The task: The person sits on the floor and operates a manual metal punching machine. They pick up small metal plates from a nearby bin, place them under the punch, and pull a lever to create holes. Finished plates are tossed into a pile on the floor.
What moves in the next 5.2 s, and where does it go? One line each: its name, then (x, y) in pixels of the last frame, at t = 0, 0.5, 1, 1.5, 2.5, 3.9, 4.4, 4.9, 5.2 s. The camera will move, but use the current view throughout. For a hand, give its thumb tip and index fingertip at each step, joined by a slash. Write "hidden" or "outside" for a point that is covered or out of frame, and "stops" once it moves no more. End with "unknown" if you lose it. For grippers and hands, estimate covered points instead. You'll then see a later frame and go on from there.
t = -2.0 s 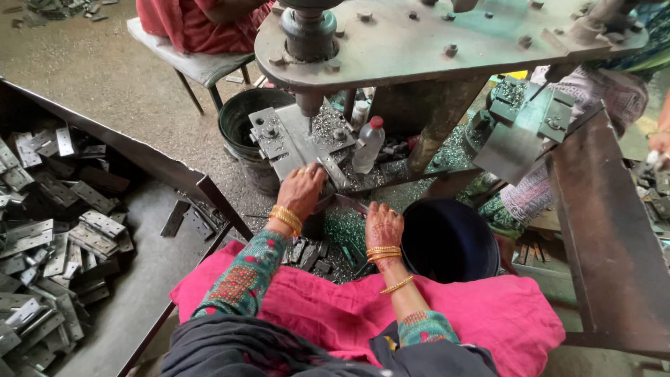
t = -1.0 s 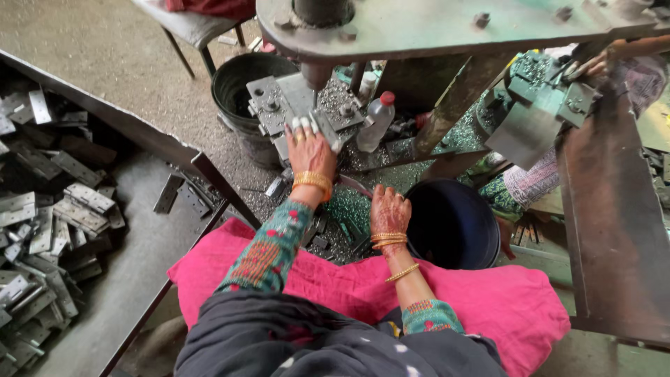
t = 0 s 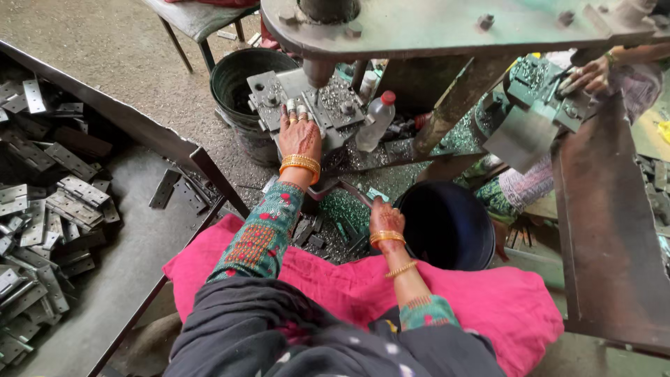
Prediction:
metal machine lever: (356, 193) (358, 193) (356, 197) (356, 179) (364, 187) (372, 185) (368, 183) (361, 194) (362, 185)
steel hinge plate: (307, 111) (303, 105) (295, 93) hidden hidden hidden hidden hidden hidden
steel hinge plate: (164, 188) (164, 188) (164, 188) (164, 172) (257, 188) (320, 135) (302, 100) (293, 94) (300, 97)
left hand: (312, 132)/(309, 127) (311, 125)/(307, 120) (307, 120)/(304, 104) (173, 206)/(167, 199) (265, 196)/(261, 182) (344, 157)/(335, 136) (331, 142)/(322, 132) (325, 127)/(314, 118) (324, 135)/(316, 123)
right hand: (381, 212)/(382, 208) (380, 205)/(382, 202) (381, 214)/(381, 210) (379, 191)/(382, 189) (338, 205)/(348, 180) (389, 202)/(395, 187) (390, 193)/(392, 190) (385, 211)/(386, 200) (387, 202)/(388, 197)

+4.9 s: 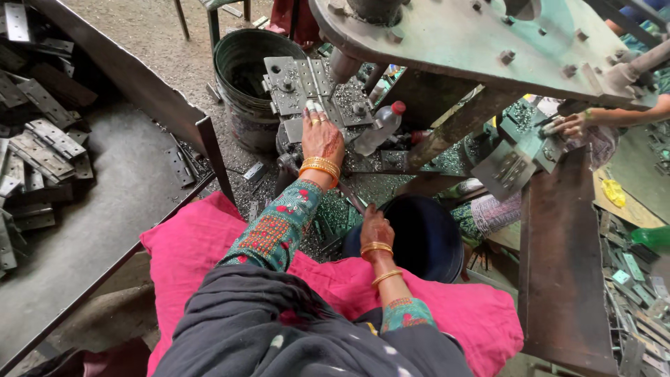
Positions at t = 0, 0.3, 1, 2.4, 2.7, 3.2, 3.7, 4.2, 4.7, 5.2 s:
steel hinge plate: (313, 86) (318, 90) (307, 79) (315, 90) (312, 81) (314, 108) (323, 116) (334, 126) (332, 121) (319, 109)
left hand: (332, 125)/(322, 115) (329, 132)/(323, 119) (322, 122)/(315, 109) (319, 128)/(317, 116) (316, 113)/(314, 108) (322, 146)/(316, 131) (338, 128)/(336, 129) (332, 145)/(324, 127) (333, 141)/(323, 131) (327, 129)/(318, 119)
right hand: (371, 217)/(373, 207) (374, 209)/(375, 205) (367, 215)/(368, 206) (360, 214)/(363, 206) (373, 208)/(373, 202) (370, 206)/(373, 197) (366, 208)/(374, 196) (375, 204)/(376, 199) (371, 212)/(372, 207) (369, 213)/(371, 210)

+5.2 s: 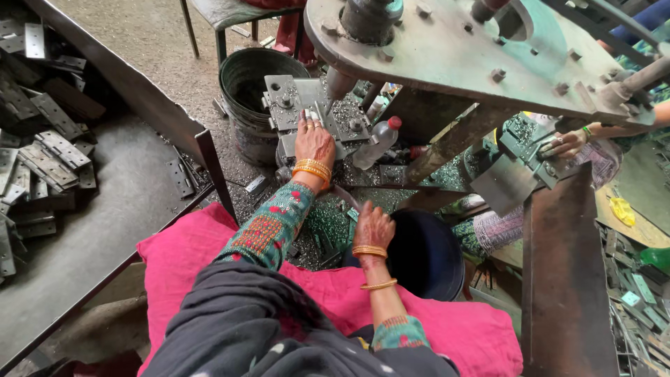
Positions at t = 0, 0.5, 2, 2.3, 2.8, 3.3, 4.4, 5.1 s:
metal machine lever: (348, 199) (347, 200) (353, 200) (355, 197) (356, 195) (348, 196) (353, 193) (283, 189)
steel hinge plate: (181, 177) (181, 177) (181, 177) (182, 178) (180, 184) (158, 200) (173, 195) (166, 195)
left hand: (324, 137)/(316, 127) (321, 126)/(314, 114) (292, 143)/(288, 128) (192, 172)/(180, 170) (192, 173)/(178, 164) (173, 178)/(168, 175) (164, 192)/(163, 190) (159, 202)/(155, 195)
right hand: (366, 220)/(368, 217) (370, 221)/(371, 217) (367, 224)/(375, 214) (366, 214)/(374, 207) (367, 218)/(377, 204) (362, 219)/(372, 204) (359, 216)/(373, 196) (304, 197)/(288, 178)

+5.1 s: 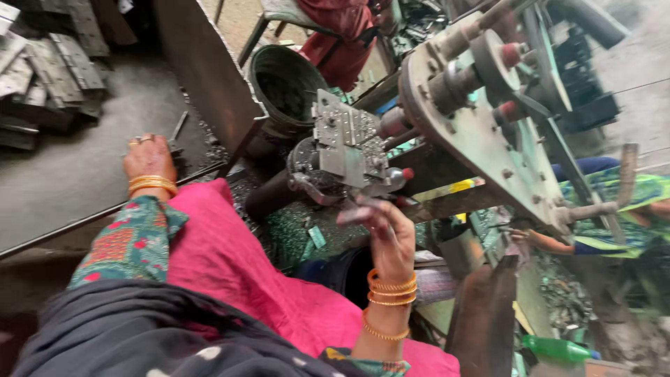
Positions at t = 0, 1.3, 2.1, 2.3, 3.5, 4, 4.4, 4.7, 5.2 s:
metal machine lever: (359, 209) (360, 208) (361, 203) (363, 204) (338, 223) (336, 222) stops
steel hinge plate: (170, 150) (176, 162) (168, 124) (270, 142) (373, 120) (371, 116) (369, 119) (371, 112) (357, 120)
left hand: (160, 154)/(159, 145) (180, 170)/(173, 165) (167, 136)/(157, 125) (257, 151)/(256, 135) (354, 161)/(350, 146) (354, 151)/(352, 134) (350, 156)/(346, 146) (348, 149)/(345, 145) (339, 143)/(340, 133)
right hand: (383, 226)/(361, 201) (353, 224)/(369, 209) (365, 227)/(380, 219) (368, 221)/(380, 221) (347, 245)/(351, 242) (346, 249)/(350, 239) (349, 246)/(351, 240) (349, 242)/(350, 239) (351, 237)/(352, 236)

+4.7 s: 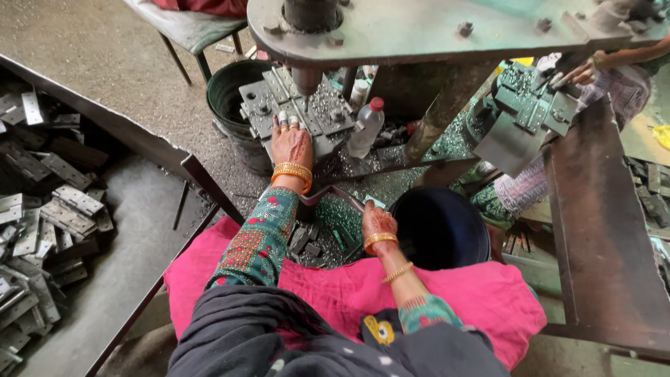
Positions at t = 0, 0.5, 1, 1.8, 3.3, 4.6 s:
steel hinge plate: (285, 92) (286, 107) (287, 100) (314, 137) (295, 122) (278, 81)
left hand: (302, 136)/(300, 133) (296, 135)/(294, 125) (294, 134)/(292, 123) (313, 162)/(309, 151) (302, 141)/(299, 135) (290, 129)/(283, 114)
right hand: (372, 214)/(373, 210) (370, 209)/(371, 207) (366, 207)/(368, 206) (366, 201)/(366, 199) (365, 211)/(368, 207) (359, 211)/(364, 193)

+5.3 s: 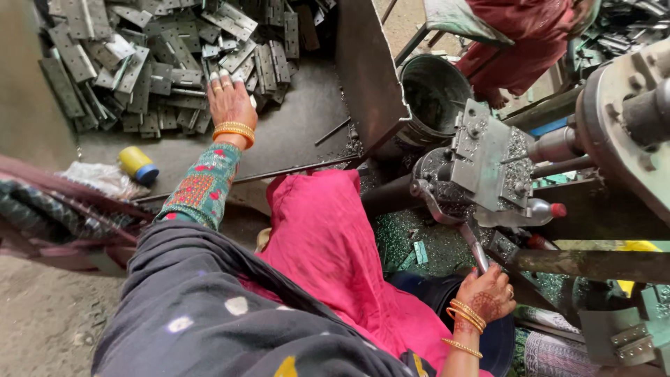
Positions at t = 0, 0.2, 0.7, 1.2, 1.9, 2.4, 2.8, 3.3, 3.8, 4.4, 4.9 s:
steel hinge plate: hidden hidden (255, 56) (294, 138) (272, 145) (304, 152) (305, 138) (285, 119) (285, 119) (296, 120) (298, 127)
steel hinge plate: hidden hidden hidden hidden hidden (303, 157) (304, 143) (290, 137) (297, 136) (301, 140) (301, 140)
left hand: (251, 97)/(237, 81) (274, 83)/(251, 55) (270, 80)/(270, 52) (288, 140)/(292, 124) (276, 149)/(269, 136) (296, 160)/(291, 141) (299, 151)/(293, 135) (286, 149)/(283, 141) (295, 160)/(293, 146) (287, 117)/(285, 117) (288, 132)/(286, 131)
right hand: (474, 270)/(492, 266) (470, 270)/(489, 266) (465, 269)/(484, 264) (465, 273)/(485, 266) (462, 275)/(485, 270) (462, 271)/(485, 266) (460, 271)/(483, 267) (462, 275)/(485, 271) (459, 271)/(481, 268) (465, 267)/(486, 264) (464, 268)/(484, 265)

